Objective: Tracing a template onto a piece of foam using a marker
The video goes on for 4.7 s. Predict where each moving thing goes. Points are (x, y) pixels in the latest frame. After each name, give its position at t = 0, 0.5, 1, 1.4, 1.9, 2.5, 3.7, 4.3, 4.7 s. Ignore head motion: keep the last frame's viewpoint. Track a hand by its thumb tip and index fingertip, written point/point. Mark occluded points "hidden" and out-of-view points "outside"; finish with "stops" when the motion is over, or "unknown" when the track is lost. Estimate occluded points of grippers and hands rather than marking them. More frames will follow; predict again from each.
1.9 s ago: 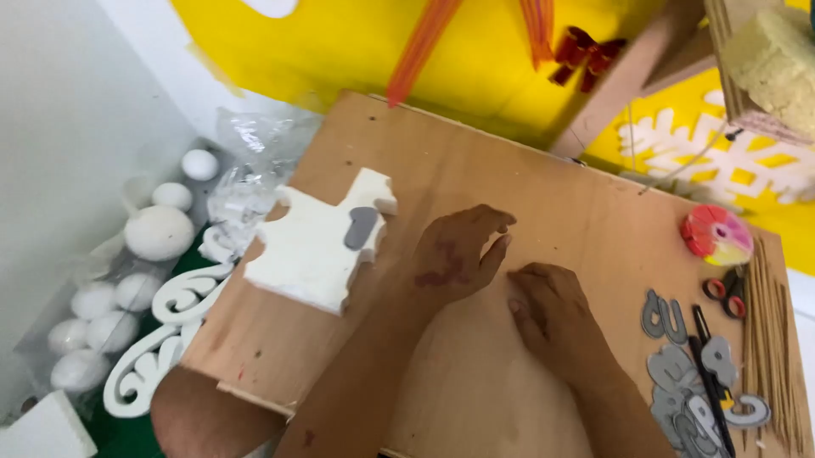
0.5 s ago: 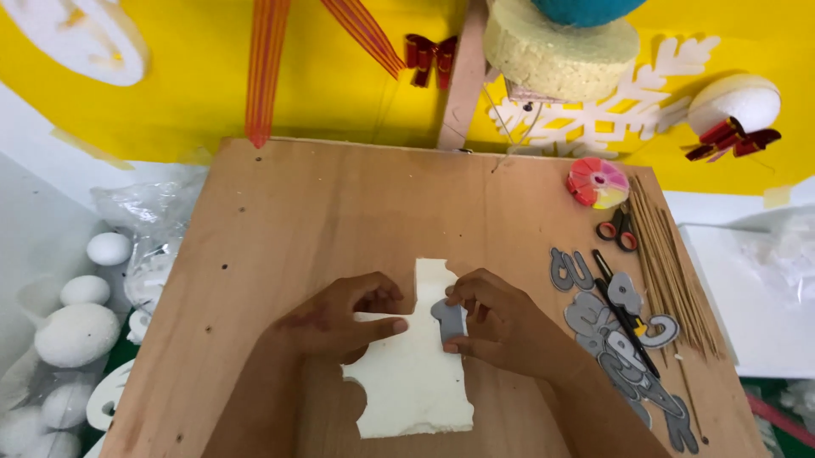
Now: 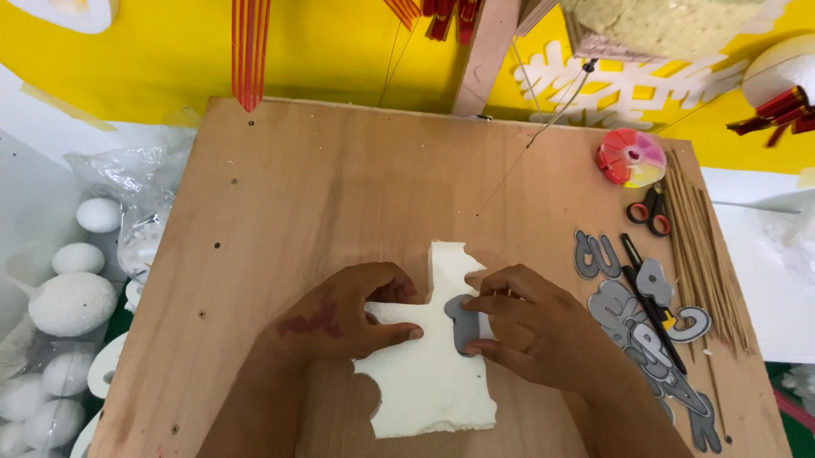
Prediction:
small gray and white letter template: (463, 324) (455, 299) (454, 284) (456, 274) stops
left hand: (418, 335)/(410, 306) (427, 336)/(425, 304) (430, 331)/(443, 292) (428, 329)/(446, 284) (430, 332)/(441, 279) (428, 330)/(443, 270) (435, 342)/(444, 271) (435, 331)/(444, 280) (424, 311)/(440, 273)
right hand: (468, 347)/(466, 309) (463, 332)/(466, 297) (468, 321)/(462, 281) (470, 317)/(464, 280) (465, 318)/(459, 282) (470, 305)/(470, 268) (468, 305)/(460, 294) (485, 317)/(455, 297) (488, 319)/(453, 296)

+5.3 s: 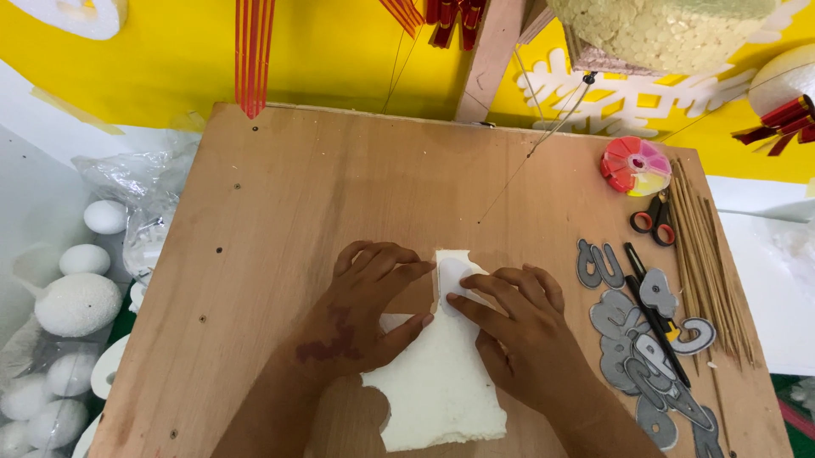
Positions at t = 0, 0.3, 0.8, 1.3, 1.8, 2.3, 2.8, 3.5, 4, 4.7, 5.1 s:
left hand: (428, 315)/(431, 271) (442, 302)/(444, 270) (450, 312)/(443, 270) (450, 305)/(442, 268) (451, 304)/(451, 283) (445, 301)/(447, 282) (413, 295)/(448, 272) (439, 302)/(452, 284) (451, 304)/(450, 286) (460, 300)/(451, 285) (413, 284)/(430, 257)
right hand: (488, 323)/(453, 302) (492, 321)/(453, 302) (510, 316)/(476, 296) (500, 322)/(460, 296) stops

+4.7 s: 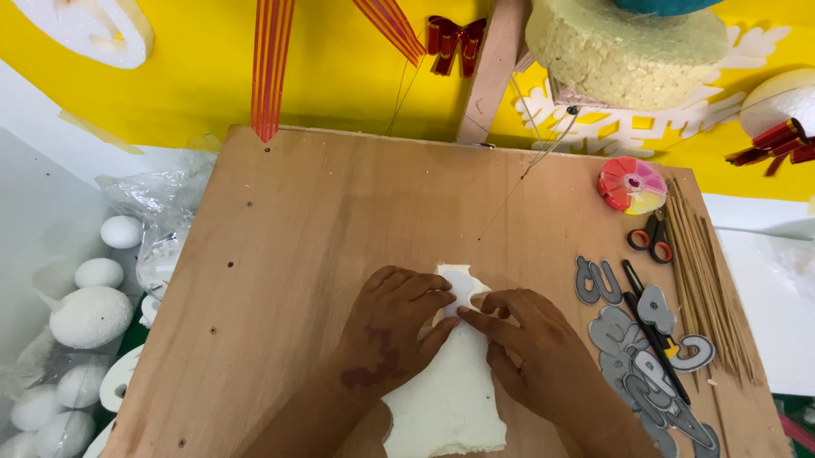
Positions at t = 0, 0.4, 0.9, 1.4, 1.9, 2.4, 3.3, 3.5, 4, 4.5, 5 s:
black marker pen: (657, 347) (657, 347) (657, 347) (657, 347) (652, 341) (638, 311) (551, 287) (545, 291) stops
left hand: (459, 314)/(451, 299) (415, 297)/(430, 272) (456, 307)/(449, 280) (449, 313)/(452, 291) (449, 315)/(450, 293) (446, 311)/(448, 306) (451, 308)/(456, 293) stops
right hand: (495, 340)/(460, 312) (498, 337)/(462, 311) (492, 337)/(459, 313) (634, 341)/(628, 321) (670, 377)/(672, 350) (641, 345)/(646, 305) (502, 286)/(501, 281) (502, 286)/(495, 284) (496, 286)/(489, 287) stops

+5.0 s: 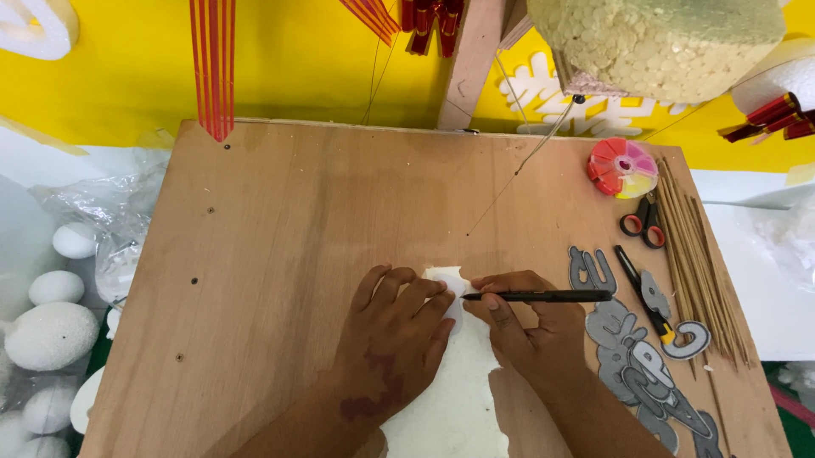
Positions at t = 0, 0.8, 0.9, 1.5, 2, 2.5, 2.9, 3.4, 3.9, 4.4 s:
right hand: (489, 291)/(477, 293) (488, 290)/(485, 289) (490, 293)/(481, 291) (487, 290)/(489, 288) (491, 287)/(488, 290) (490, 281)/(487, 275) (486, 278)/(483, 274) (487, 279)/(485, 277) (488, 279)/(486, 282) (491, 281)/(488, 283)

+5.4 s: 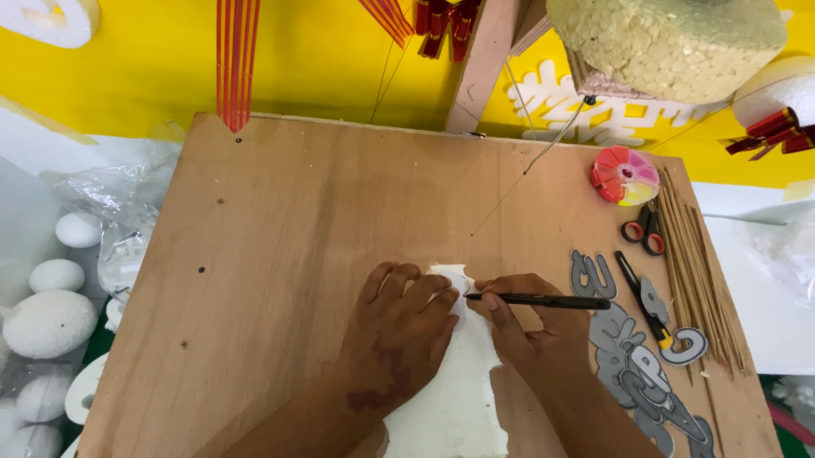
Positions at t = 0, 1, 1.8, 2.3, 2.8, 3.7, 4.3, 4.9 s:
black marker pen: (537, 300) (538, 310) (534, 307) (535, 305) (538, 297) (548, 307) (519, 345) (520, 347)
right hand: (490, 293)/(484, 289) (490, 304)/(485, 300) (488, 311)/(481, 311) (490, 311)/(485, 313) (491, 297)/(481, 293) (500, 306)/(493, 308) (465, 337)/(465, 333) (465, 340)/(466, 336)

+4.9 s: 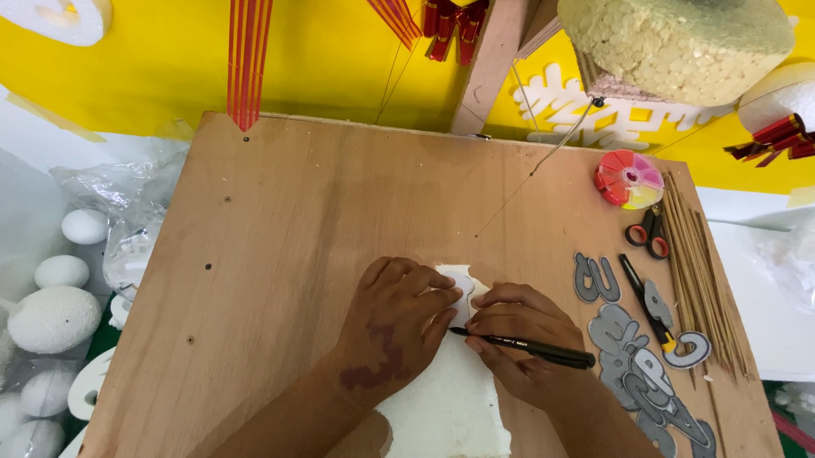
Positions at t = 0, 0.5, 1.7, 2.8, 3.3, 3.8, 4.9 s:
black marker pen: (525, 346) (531, 340) (529, 334) (505, 325) (507, 328) (512, 329) (536, 309)
left hand: (451, 307)/(457, 297) (450, 306)/(457, 297) (421, 300)/(458, 295) (423, 298)/(454, 297) (424, 303)/(457, 296) (422, 300)/(457, 295) (455, 318)/(453, 291)
right hand: (470, 339)/(471, 335) (478, 333)/(482, 336) (474, 329)/(474, 318) (458, 320)/(463, 317) (463, 323)/(465, 322) (467, 326)/(467, 323) (487, 311)/(482, 307)

